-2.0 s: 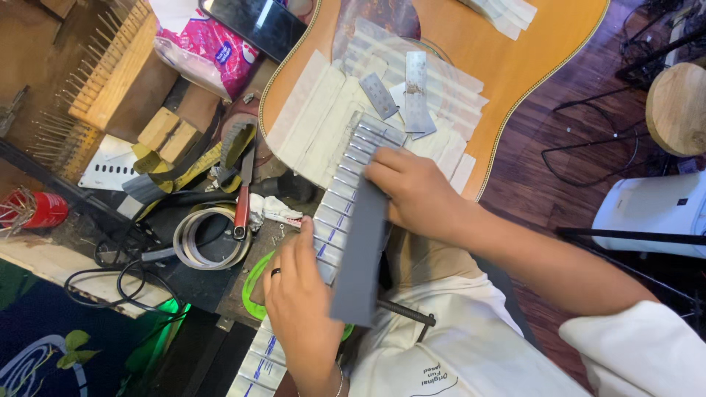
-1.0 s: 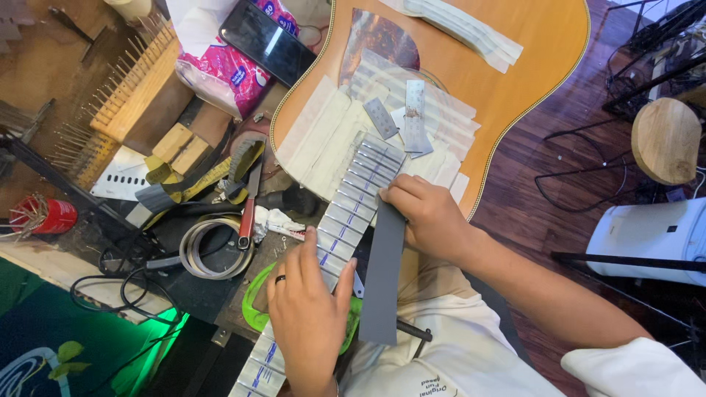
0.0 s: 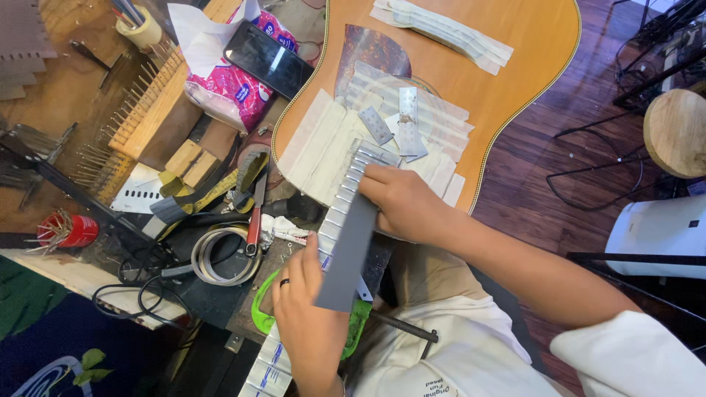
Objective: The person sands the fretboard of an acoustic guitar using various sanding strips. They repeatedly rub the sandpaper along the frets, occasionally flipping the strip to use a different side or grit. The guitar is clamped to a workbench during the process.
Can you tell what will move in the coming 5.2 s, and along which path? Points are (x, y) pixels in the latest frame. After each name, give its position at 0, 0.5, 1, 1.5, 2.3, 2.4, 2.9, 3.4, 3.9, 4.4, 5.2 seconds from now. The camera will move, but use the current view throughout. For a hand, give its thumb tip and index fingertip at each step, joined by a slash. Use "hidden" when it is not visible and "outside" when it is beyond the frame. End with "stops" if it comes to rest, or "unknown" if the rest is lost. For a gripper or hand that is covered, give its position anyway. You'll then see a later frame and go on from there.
gray sandpaper strip with tan P800 backing: (349, 251) (373, 273) (368, 275) (361, 269) (388, 279) (371, 276) (371, 276) (361, 272) (346, 260) (308, 242) (341, 256)
left hand: (350, 269)/(313, 236) (347, 270)/(312, 237) (346, 269)/(312, 236) (349, 270)/(311, 235) (353, 264)/(313, 237) (353, 263)/(314, 236) (352, 263)/(313, 237) (353, 271)/(316, 237) (349, 270)/(313, 236) (348, 268)/(320, 256) (349, 270)/(315, 243)
right hand: (387, 207)/(379, 199) (393, 212)/(381, 207) (405, 215)/(391, 210) (386, 208)/(378, 202) (396, 213)/(385, 207) (391, 211)/(381, 204) (397, 212)/(384, 205) (395, 212)/(382, 206) (376, 202)/(369, 197) stops

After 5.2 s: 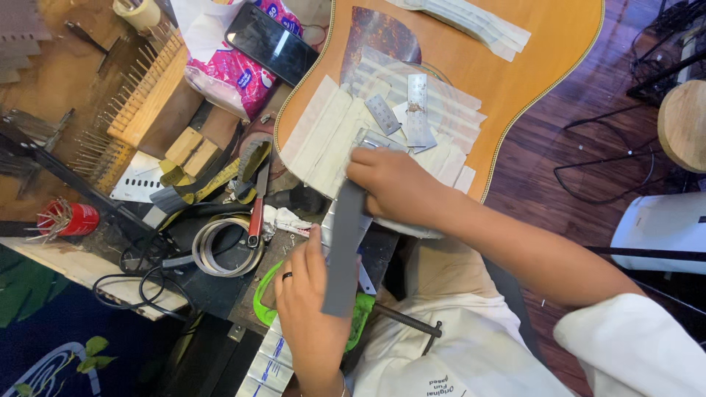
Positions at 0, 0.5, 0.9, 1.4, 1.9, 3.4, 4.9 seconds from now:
gray sandpaper strip with tan P800 backing: (344, 248) (413, 272) (422, 255) (375, 259) (362, 259) (384, 266) (378, 267)
right hand: (377, 189)/(370, 183) (397, 205)/(399, 200) (382, 200)/(386, 193) (376, 195)/(372, 190) (375, 194)/(371, 191) (396, 204)/(381, 197) (404, 205)/(385, 197)

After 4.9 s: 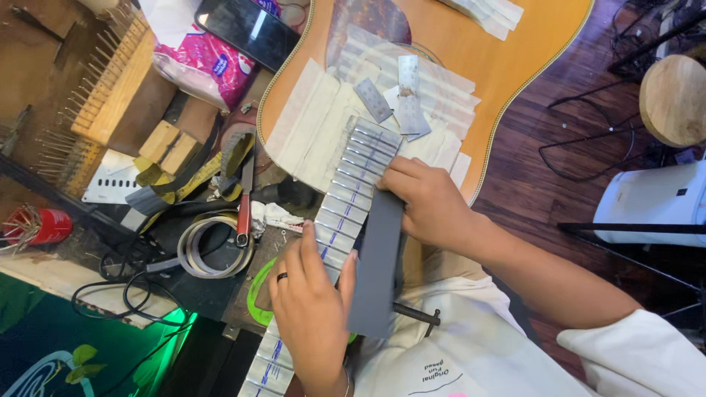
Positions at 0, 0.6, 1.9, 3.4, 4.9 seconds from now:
gray sandpaper strip with tan P800 backing: (376, 262) (297, 230) (546, 181) (506, 165) (387, 217)
left hand: (347, 258)/(308, 226) (354, 256)/(312, 236) (354, 245)/(310, 220) (353, 252)/(308, 224) (342, 270)/(301, 223)
right hand: (400, 196)/(380, 190) (364, 185)/(357, 175) (438, 167)/(440, 163) (405, 182)/(406, 180) (355, 184)/(365, 180)

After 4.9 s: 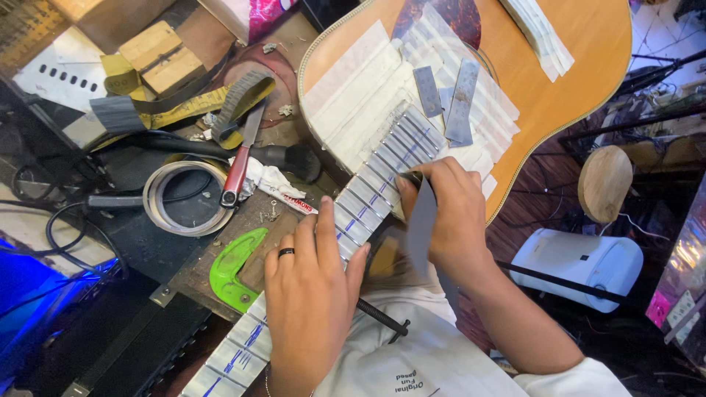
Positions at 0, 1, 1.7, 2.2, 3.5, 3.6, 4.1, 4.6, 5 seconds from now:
gray sandpaper strip with tan P800 backing: (420, 223) (402, 172) (413, 270) (413, 264) (480, 306) (575, 289) (549, 233) (589, 243) (587, 240)
left hand: (351, 266)/(326, 203) (372, 249)/(333, 206) (371, 245)/(330, 202) (371, 245)/(332, 201) (380, 246)/(343, 204) (380, 246)/(344, 205) (375, 247)/(344, 208) stops
right hand: (397, 178)/(407, 177) (388, 166)/(402, 164) (416, 187)/(424, 184) (415, 180)/(416, 180) (489, 230)/(491, 230) (531, 235)/(533, 243) (506, 217)/(506, 224) (498, 235)/(492, 230) (494, 231)/(490, 228)

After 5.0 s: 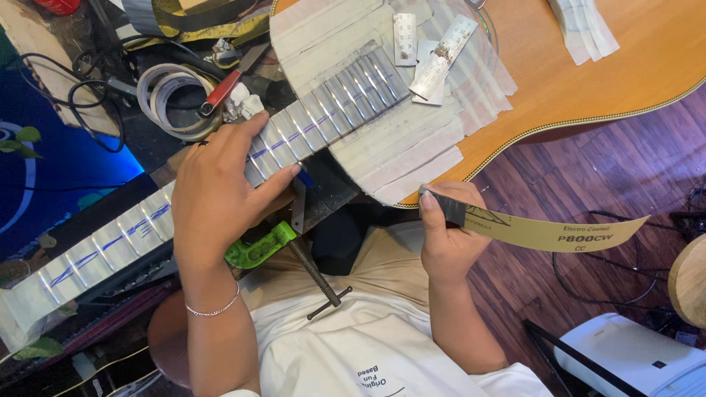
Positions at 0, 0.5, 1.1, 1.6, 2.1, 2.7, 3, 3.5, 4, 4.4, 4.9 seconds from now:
gray sandpaper strip with tan P800 backing: (534, 233) (530, 225) (412, 185) (390, 167) (358, 137) (410, 174) (367, 175) (330, 99) (338, 97) (316, 91) (321, 106)
left hand: (293, 168)/(264, 118) (292, 168)/(261, 116) (281, 163)/(249, 106) (276, 154)/(251, 106) (272, 153)/(250, 104) (279, 155)/(252, 104) (281, 156)/(254, 104) (282, 154)/(256, 104) (283, 155)/(256, 104) (284, 159)/(255, 108) (285, 161)/(256, 108)
right hand: (424, 193)/(425, 191) (426, 187)/(427, 186) (348, 121)/(348, 115) (344, 110)/(347, 110) (319, 76)/(324, 88) (355, 116)/(356, 119) (349, 105)/(350, 103) (341, 71)/(339, 70) (334, 79)/(336, 74) (349, 97)/(344, 80) (359, 97)/(345, 84)

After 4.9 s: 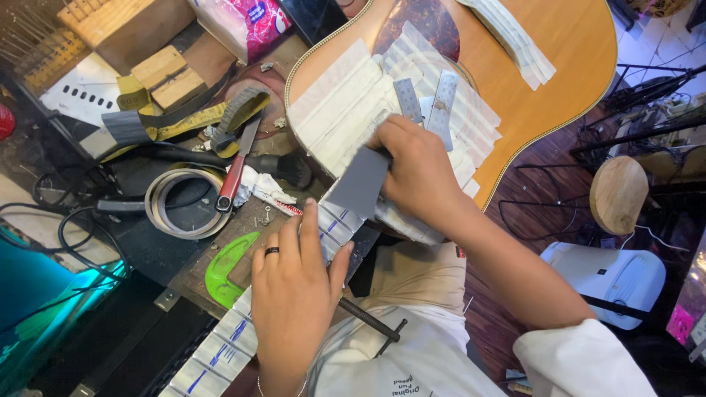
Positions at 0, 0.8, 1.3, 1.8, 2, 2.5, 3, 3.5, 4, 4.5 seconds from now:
gray sandpaper strip with tan P800 backing: (360, 182) (345, 211) (319, 184) (325, 190) (407, 227) (561, 276) (525, 325) (517, 361) (515, 365) (528, 380)
left hand: (350, 244)/(311, 205) (351, 246)/(312, 230) (347, 249)/(314, 210) (352, 248)/(316, 208) (354, 243)/(316, 204) (366, 262)/(351, 232) (427, 319)/(417, 307) (425, 343)/(415, 319) (438, 340)/(433, 326) (447, 347)/(446, 335)
right hand: (393, 166)/(379, 160) (390, 167)/(383, 158) (389, 163)/(378, 153) (390, 169)/(381, 158) (422, 199)/(414, 194) (458, 251)/(457, 250) (445, 317)/(444, 312) (440, 356)/(442, 330) (440, 349)/(451, 330) (452, 359)/(464, 337)

